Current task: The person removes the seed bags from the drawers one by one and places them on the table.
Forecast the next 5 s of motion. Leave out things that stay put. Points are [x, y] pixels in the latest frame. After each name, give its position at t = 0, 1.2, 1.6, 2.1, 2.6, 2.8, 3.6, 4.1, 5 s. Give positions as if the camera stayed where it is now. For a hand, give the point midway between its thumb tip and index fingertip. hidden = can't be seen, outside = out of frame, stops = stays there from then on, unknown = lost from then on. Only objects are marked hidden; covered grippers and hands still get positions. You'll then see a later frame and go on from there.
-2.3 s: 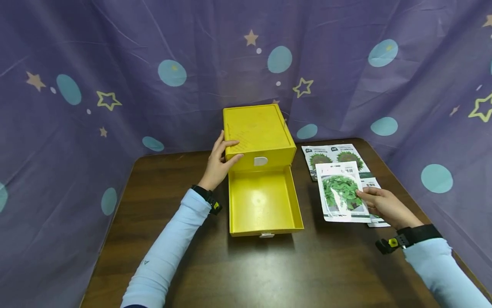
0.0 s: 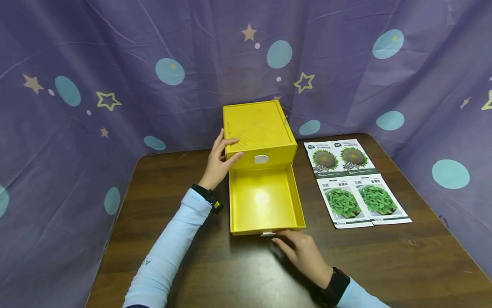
yellow plastic drawer with white handle: [264, 201] [261, 174] stops
yellow plastic drawer with white handle: hidden [259, 188] [259, 188] [259, 187] [259, 190] [262, 196] [264, 208] stops
right hand: [280, 241] [271, 181] [270, 179] [268, 189] [270, 196] [274, 209] [277, 234] [272, 206] [271, 204]

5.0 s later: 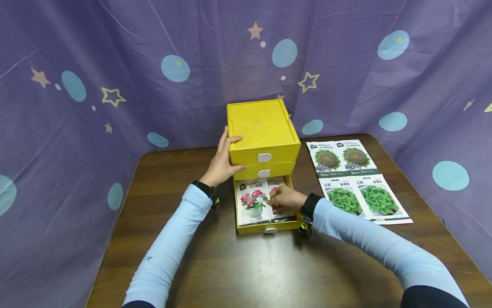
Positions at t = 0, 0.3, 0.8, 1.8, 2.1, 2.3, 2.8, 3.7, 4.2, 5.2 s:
seed packet with pink flower picture: [254, 202] [255, 201] [261, 201] [355, 252] [364, 258] [368, 261] stops
seed packet with pink flower picture: [277, 188] [277, 188] [277, 188] [277, 188] [277, 188] [277, 188] [277, 188] [277, 188] [273, 195] [256, 200]
right hand: [273, 203] [273, 201] [278, 198] [376, 247] unknown

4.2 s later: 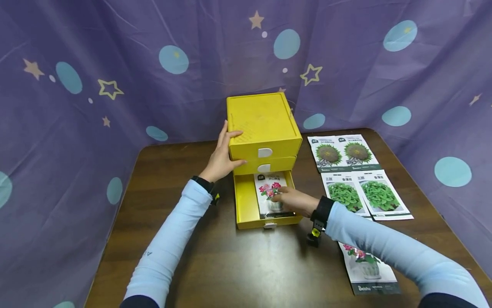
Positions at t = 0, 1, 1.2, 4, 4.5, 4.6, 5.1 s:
seed packet with pink flower picture: [273, 194] [256, 198] [256, 198] hidden [412, 257] stops

